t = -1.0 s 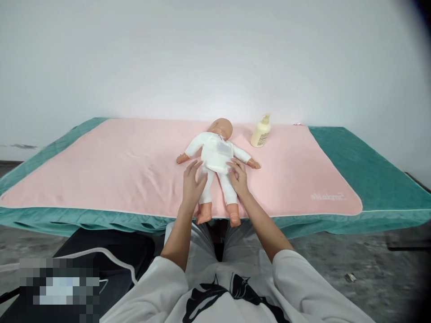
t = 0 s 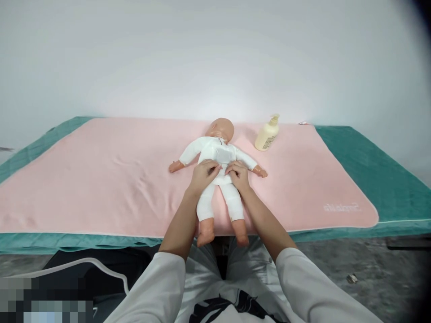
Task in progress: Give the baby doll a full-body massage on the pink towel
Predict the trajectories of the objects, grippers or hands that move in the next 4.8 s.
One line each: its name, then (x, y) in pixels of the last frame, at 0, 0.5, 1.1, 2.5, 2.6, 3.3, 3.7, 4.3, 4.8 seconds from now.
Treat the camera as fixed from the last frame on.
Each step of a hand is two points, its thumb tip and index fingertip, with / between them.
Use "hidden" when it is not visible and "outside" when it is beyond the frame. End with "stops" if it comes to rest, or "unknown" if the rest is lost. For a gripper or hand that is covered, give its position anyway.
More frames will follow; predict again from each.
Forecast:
left hand: (221, 166)/(222, 171) (221, 166)/(221, 168) (218, 164)/(220, 165) (218, 164)/(220, 156) (217, 164)/(220, 157) (220, 157)/(222, 151) (221, 157)/(222, 153) (218, 156)/(220, 151) (216, 156)/(220, 152)
right hand: (231, 170)/(226, 176) (232, 169)/(225, 170) (234, 169)/(226, 167) (231, 165)/(224, 159) (231, 165)/(224, 159) (231, 160)/(225, 155) stops

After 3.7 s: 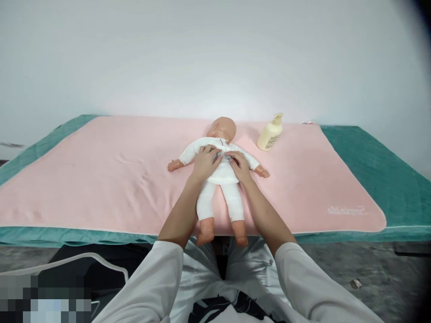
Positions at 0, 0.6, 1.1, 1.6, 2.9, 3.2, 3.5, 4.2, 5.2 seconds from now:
left hand: (222, 156)/(222, 152) (219, 156)/(220, 150) (217, 156)/(220, 152) (216, 155)/(220, 153) (221, 161)/(222, 166) (222, 161)/(222, 167) (222, 160)/(222, 166) (222, 158)/(221, 165) (219, 158)/(222, 155)
right hand: (230, 159)/(225, 155) (229, 159)/(224, 154) (231, 158)/(226, 156) (234, 164)/(227, 165) (233, 165)/(227, 169) (233, 164)/(227, 170) (232, 163)/(227, 170) (232, 163)/(225, 166) (230, 162)/(225, 157)

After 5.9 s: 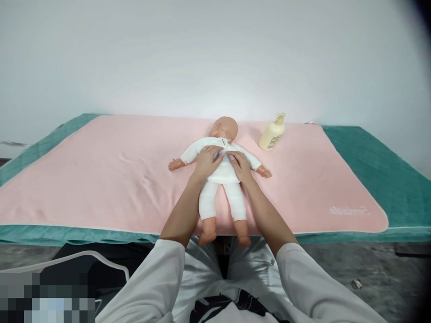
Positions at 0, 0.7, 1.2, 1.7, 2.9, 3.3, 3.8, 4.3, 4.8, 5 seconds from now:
left hand: (223, 154)/(224, 150) (223, 155)/(223, 147) (222, 155)/(223, 149) (222, 155)/(223, 147) (220, 162)/(222, 167) (220, 162)/(222, 165) stops
right hand: (231, 156)/(225, 153) (230, 156)/(225, 150) (229, 156)/(225, 151) (230, 156)/(225, 151) (236, 169)/(229, 174) (236, 169)/(230, 171) stops

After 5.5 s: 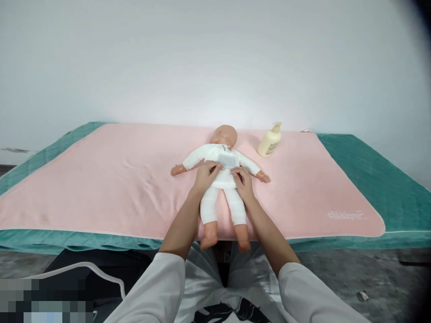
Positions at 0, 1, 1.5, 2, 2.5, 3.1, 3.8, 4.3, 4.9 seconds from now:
left hand: (221, 165)/(223, 169) (221, 165)/(223, 169) (221, 165)/(222, 169) (219, 166)/(223, 166) (219, 166)/(223, 166) (220, 167)/(224, 163) (224, 165)/(226, 159) (224, 164)/(226, 159) (225, 162)/(225, 155)
right hand: (235, 173)/(231, 175) (234, 173)/(231, 174) (235, 172)/(231, 174) (234, 172)/(229, 169) (233, 172)/(229, 169) (231, 171)/(227, 164) (230, 167)/(227, 159) (229, 166)/(225, 159) (229, 161)/(225, 155)

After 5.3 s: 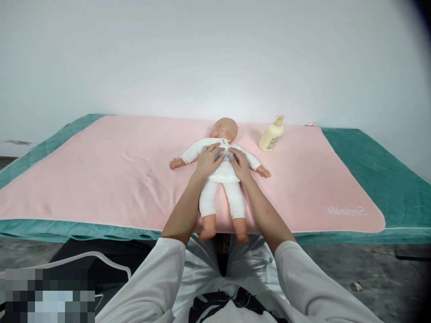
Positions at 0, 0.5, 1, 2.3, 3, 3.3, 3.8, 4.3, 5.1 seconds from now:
left hand: (223, 155)/(225, 150) (220, 161)/(221, 168) (221, 165)/(222, 172) (220, 163)/(222, 165) (216, 162)/(221, 165) (215, 165)/(220, 166) (217, 167)/(219, 165) (221, 168)/(221, 163) (222, 160)/(224, 154)
right hand: (230, 156)/(227, 150) (240, 168)/(233, 170) (234, 171)/(229, 177) (235, 170)/(231, 166) (235, 169)/(231, 167) (236, 169)/(232, 167) (239, 169)/(233, 167) (237, 170)/(233, 163) (230, 156)/(228, 150)

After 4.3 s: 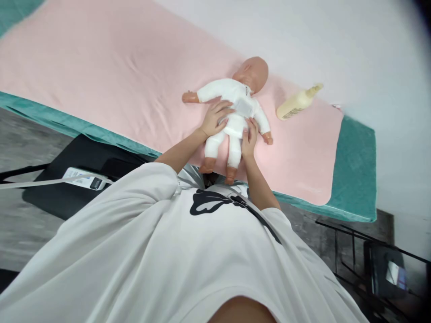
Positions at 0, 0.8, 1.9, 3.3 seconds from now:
left hand: (233, 120)/(234, 115) (237, 112)/(240, 107) (240, 106)/(242, 101) (234, 107)/(239, 104)
right hand: (246, 128)/(245, 119) (247, 112)/(246, 104) (243, 105)/(242, 101) (243, 101)/(240, 98)

